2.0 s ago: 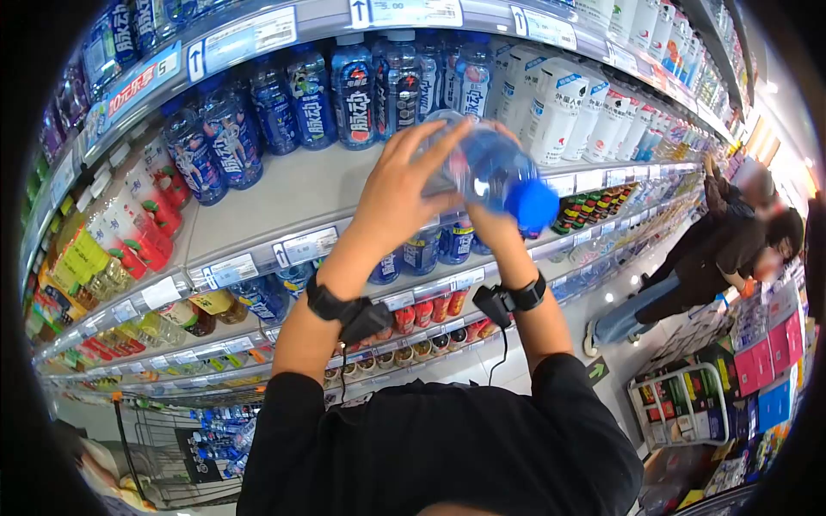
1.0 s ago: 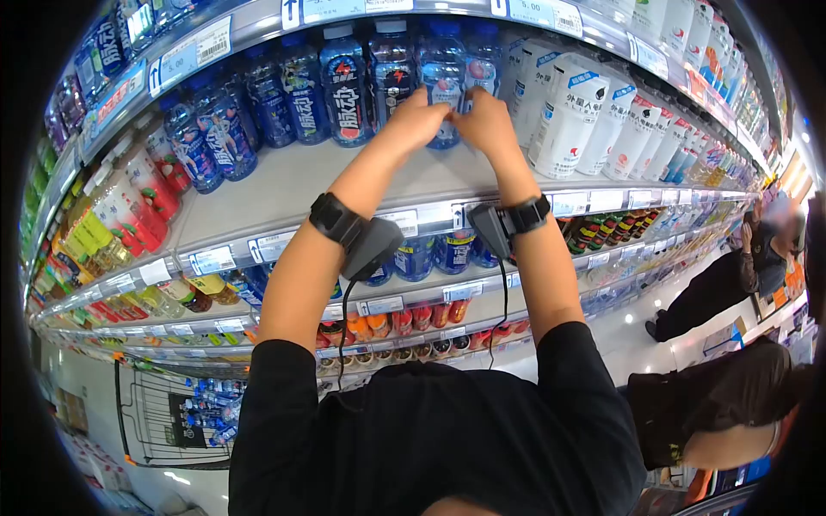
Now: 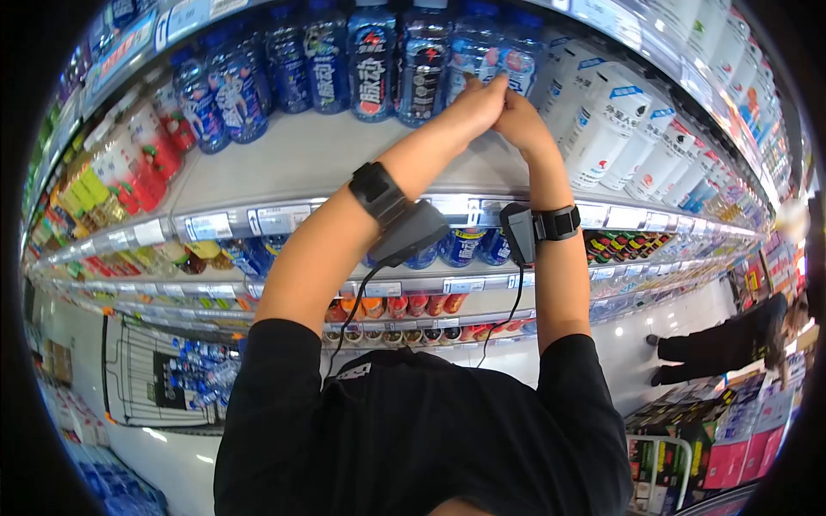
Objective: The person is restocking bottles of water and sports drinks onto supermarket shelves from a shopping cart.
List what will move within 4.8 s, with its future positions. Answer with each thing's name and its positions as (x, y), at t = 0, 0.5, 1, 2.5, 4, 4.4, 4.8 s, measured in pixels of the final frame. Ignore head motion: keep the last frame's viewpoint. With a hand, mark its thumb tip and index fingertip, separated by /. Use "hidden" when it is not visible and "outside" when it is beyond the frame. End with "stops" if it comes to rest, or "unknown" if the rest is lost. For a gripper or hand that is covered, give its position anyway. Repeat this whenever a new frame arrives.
pale blue Mizone bottle with white label: (474, 59) (464, 73) (467, 80) stops
pale blue Mizone bottle with white peach label: hidden hidden hidden (198, 372) (168, 409) outside outside
left hand: (505, 75)/(477, 84) (515, 95)/(463, 82) (363, 338)/(373, 323) (202, 391)/(203, 389) (174, 428)/(169, 400) outside/(189, 508) outside
right hand: (485, 109)/(488, 93) (481, 114)/(475, 93) (422, 276)/(412, 246) (222, 423)/(236, 422) (167, 419)/(173, 404) outside/(180, 515) outside

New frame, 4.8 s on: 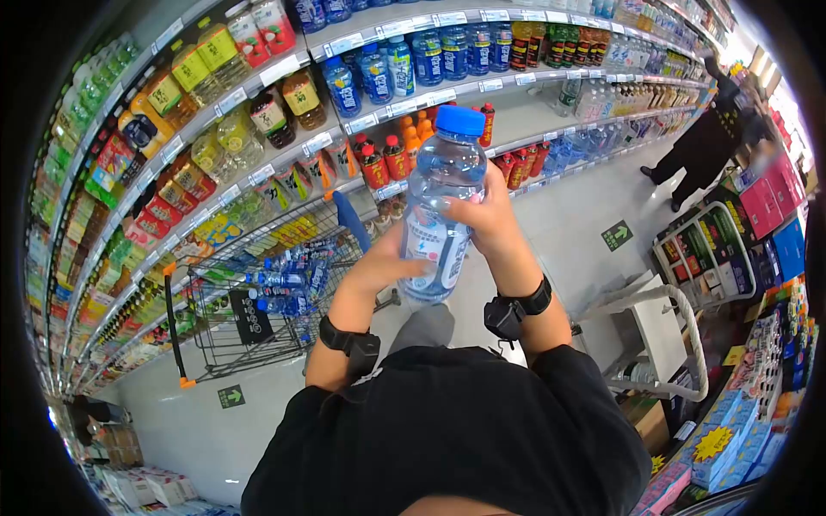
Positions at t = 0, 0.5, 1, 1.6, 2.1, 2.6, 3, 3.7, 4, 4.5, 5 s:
pale blue Mizone bottle with white peach label: (443, 210) (482, 146) (467, 94) (456, 55) (479, 39) (476, 27) (473, 26) (493, 38) (509, 32) (518, 11) outside
left hand: (432, 263)/(442, 207) (466, 168)/(484, 159) (449, 106)/(462, 105) (462, 67)/(449, 57) (472, 52)/(479, 54) (477, 42)/(462, 35) (482, 44)/(464, 37) (474, 46)/(494, 49) (503, 48)/(495, 46) (509, 17)/outside outside
right hand: (440, 201)/(438, 149) (509, 101)/(476, 92) (479, 47)/(455, 52) (467, 22)/(441, 26) (499, 9)/(462, 4) outside outside (516, 24)/(474, 22) (523, 30)/(492, 20) (507, 16)/outside outside

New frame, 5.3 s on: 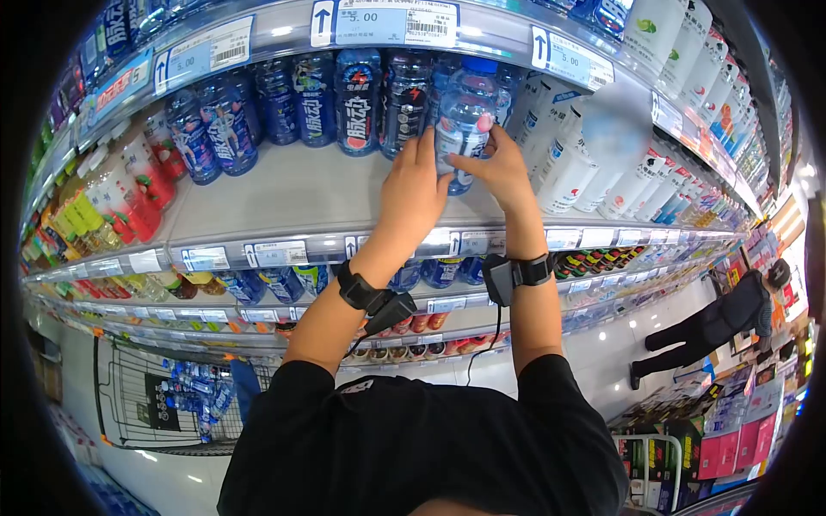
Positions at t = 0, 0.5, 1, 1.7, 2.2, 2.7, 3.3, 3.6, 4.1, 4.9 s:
blue Mizone bottle with lime label: hidden hidden hidden hidden hidden hidden (176, 408) (176, 408) (172, 410) (142, 407)
left hand: (448, 177)/(430, 132) (452, 183)/(437, 130) (455, 186)/(434, 130) (361, 438)/(360, 438) (308, 494)/(302, 487) outside/(175, 500) (118, 434)/(113, 414) (146, 414)/(148, 408) (175, 409)/(176, 406) (154, 421)/(143, 397)
right hand: (452, 154)/(472, 127) (452, 159)/(489, 146) (452, 159)/(487, 147) (376, 391)/(369, 375) (358, 466)/(366, 457) (215, 505)/(214, 507) (142, 424)/(140, 410) (161, 417)/(163, 404) (161, 403)/(160, 390) (130, 409)/(127, 401)

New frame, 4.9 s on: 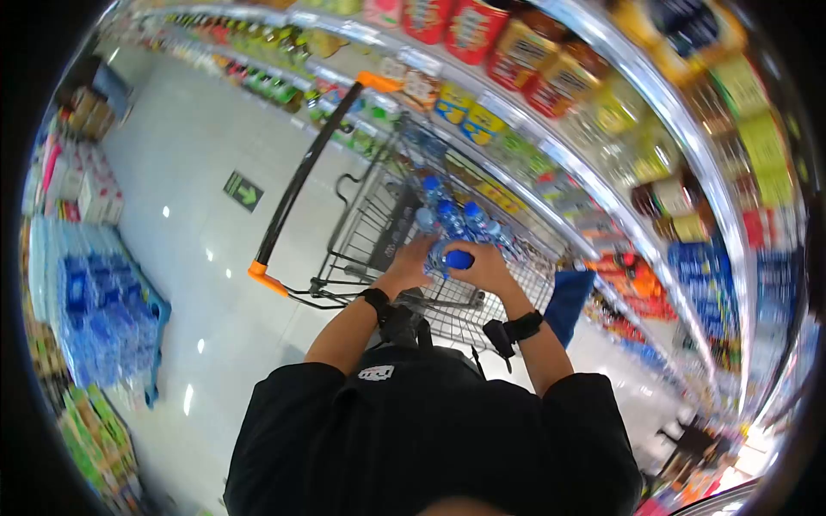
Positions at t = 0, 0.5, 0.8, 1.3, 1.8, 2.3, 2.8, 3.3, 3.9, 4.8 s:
blue Mizone bottle with lime label: (444, 259) (582, 422) (618, 446) (681, 389) (706, 392) (705, 432) (737, 383) (776, 305) (777, 290) (779, 263)
left hand: (433, 279)/(434, 237) (571, 453)/(584, 415) (603, 473)/(619, 428) (685, 403)/(688, 368) (709, 398)/(713, 376) (698, 441)/(704, 421) (724, 381)/(750, 367) (765, 312)/(777, 293) (771, 299)/(776, 279) (771, 265)/(780, 250)
right hand: (455, 272)/(452, 253) (557, 461)/(588, 426) (570, 486)/(598, 439) (653, 433)/(651, 389) (680, 421)/(684, 389) (691, 444)/(691, 423) (731, 368)/(744, 355) (762, 299)/(772, 293) (763, 291)/(769, 283) (767, 270)/(767, 264)

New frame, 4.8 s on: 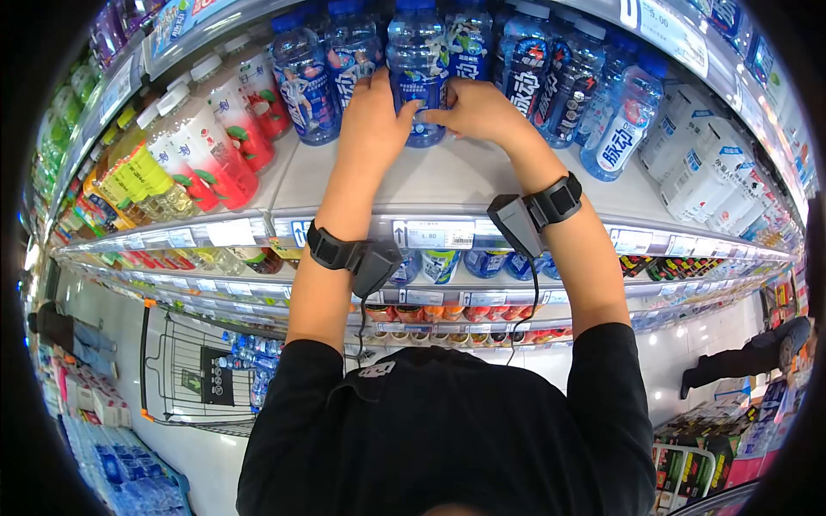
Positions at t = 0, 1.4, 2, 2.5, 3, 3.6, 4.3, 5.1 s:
blue Mizone bottle with lime label: (418, 74) (366, 121) stops
blue Mizone bottle with peach label: hidden hidden hidden hidden hidden (213, 410) (227, 376) (240, 378)
left hand: (413, 103)/(384, 69) (348, 344)/(339, 329) (370, 480)/(374, 486) (293, 498)/(299, 498) (261, 468)/(265, 465) (234, 417)/(237, 412) (240, 385)/(245, 386) (254, 391)/(253, 387)
right hand: (423, 120)/(450, 106) (344, 337)/(326, 328) (367, 469)/(365, 460) (296, 486)/(297, 480) (257, 443)/(258, 439) (277, 390)/(281, 383) (259, 369)/(263, 355) (276, 389)/(273, 376)

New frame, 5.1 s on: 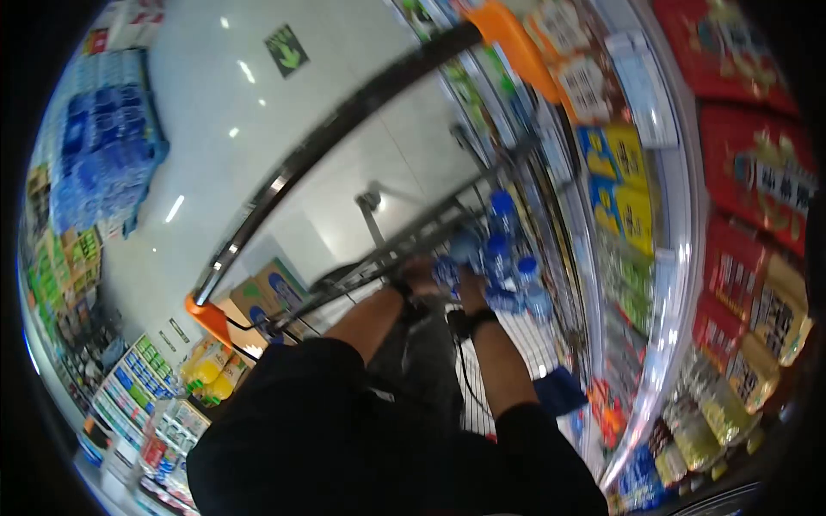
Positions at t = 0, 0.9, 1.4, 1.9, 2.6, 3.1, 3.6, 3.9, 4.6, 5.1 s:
blue Mizone bottle with peach label: (448, 273) (453, 287) (481, 413) outside outside outside outside outside outside outside
left hand: (437, 284)/(433, 262) (447, 307)/(436, 295) (445, 399)/(450, 364) outside outside outside outside outside outside outside
right hand: (454, 282)/(465, 264) (462, 273)/(465, 290) (502, 381)/(501, 358) outside outside outside outside outside outside outside

